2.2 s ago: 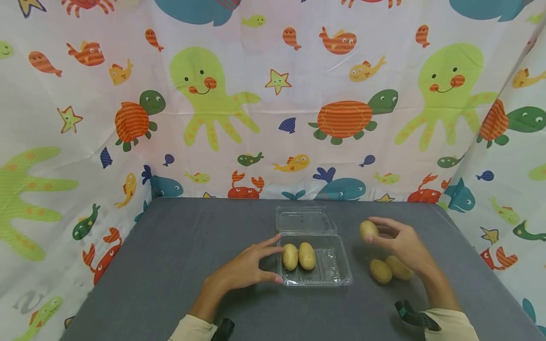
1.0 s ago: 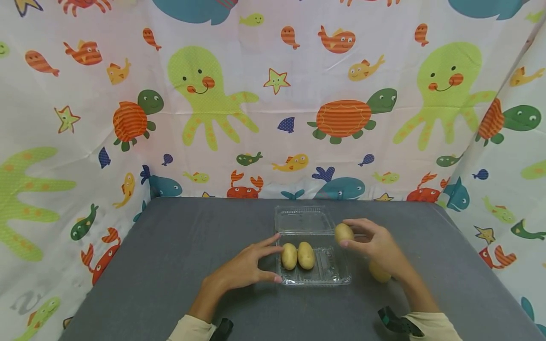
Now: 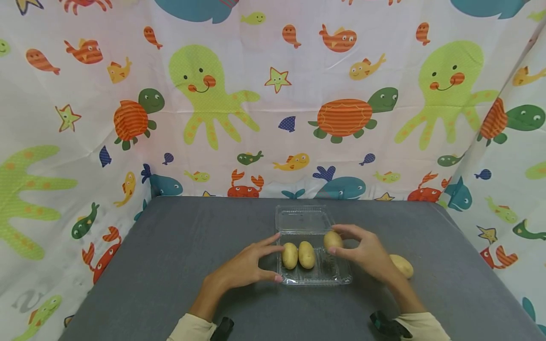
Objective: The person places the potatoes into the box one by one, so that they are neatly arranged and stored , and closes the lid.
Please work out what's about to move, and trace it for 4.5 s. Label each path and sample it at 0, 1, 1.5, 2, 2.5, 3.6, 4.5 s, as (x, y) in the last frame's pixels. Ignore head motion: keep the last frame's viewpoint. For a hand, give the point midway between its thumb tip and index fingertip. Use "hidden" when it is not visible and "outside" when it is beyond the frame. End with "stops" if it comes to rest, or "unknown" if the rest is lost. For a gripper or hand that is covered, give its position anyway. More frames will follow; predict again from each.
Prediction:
yellow potato: (333, 242) (328, 251) (325, 254) stops
right hand: (331, 237) (325, 246) (323, 249) (322, 250) (323, 251) (344, 237) (377, 233)

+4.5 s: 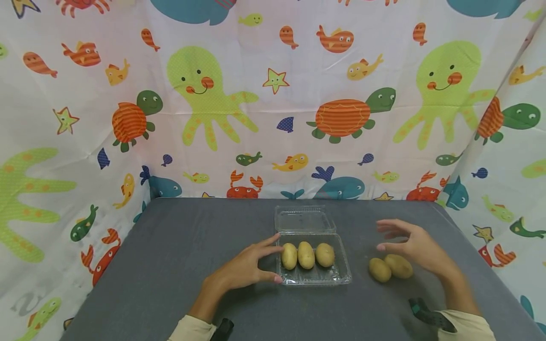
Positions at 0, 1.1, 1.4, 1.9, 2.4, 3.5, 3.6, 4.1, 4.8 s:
yellow potato: (398, 266) (398, 266) (398, 265) (399, 264) (398, 259) (384, 242) (381, 242) (369, 241) (346, 241)
right hand: (376, 233) (394, 252) (394, 256) (393, 259) (393, 254) (378, 237) (376, 237) (364, 237) (342, 239)

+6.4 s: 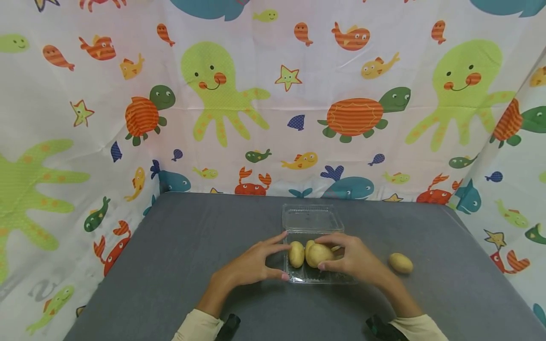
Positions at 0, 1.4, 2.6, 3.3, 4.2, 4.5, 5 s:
yellow potato: (321, 256) (308, 266) (302, 268) stops
right hand: (317, 252) (303, 263) (300, 263) (300, 264) (305, 262) (310, 258) (324, 250)

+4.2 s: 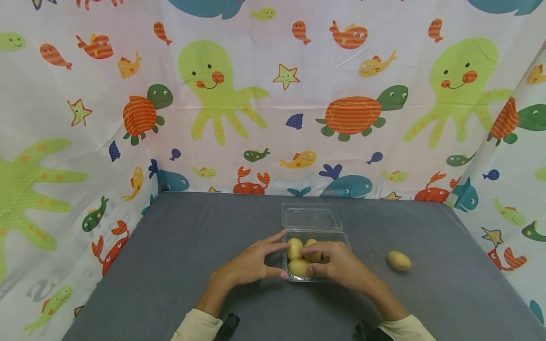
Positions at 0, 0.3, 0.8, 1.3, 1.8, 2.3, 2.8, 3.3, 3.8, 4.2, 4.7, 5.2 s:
right hand: (304, 260) (309, 256) (322, 248) (340, 243) (358, 240) (373, 241) (384, 245) (389, 252) (392, 256) (393, 258) (393, 256) (390, 254)

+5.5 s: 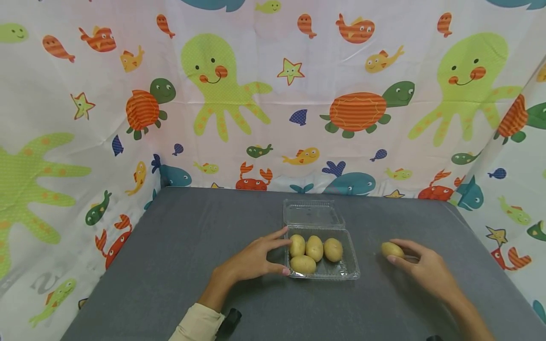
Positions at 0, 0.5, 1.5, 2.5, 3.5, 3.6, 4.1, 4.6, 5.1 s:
yellow potato: (392, 251) (384, 248) (366, 247) (343, 256) (334, 264) (333, 264) (331, 266) stops
right hand: (388, 250) (380, 245) (363, 244) (342, 252) (333, 259) (333, 260) (333, 261) (331, 264) (334, 260)

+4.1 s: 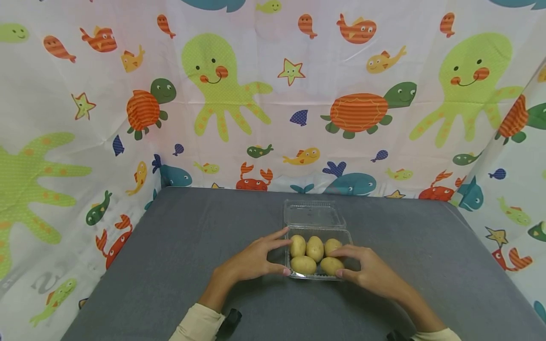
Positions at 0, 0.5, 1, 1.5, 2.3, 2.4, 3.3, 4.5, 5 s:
clear plastic box's hinged lid: (314, 213) (314, 213) (314, 213) (314, 213) (314, 213) (314, 213) (314, 211) (318, 203) (320, 206)
right hand: (333, 261) (332, 265) (335, 261) (340, 249) (346, 228) (346, 227) (344, 225) (351, 222) (352, 222)

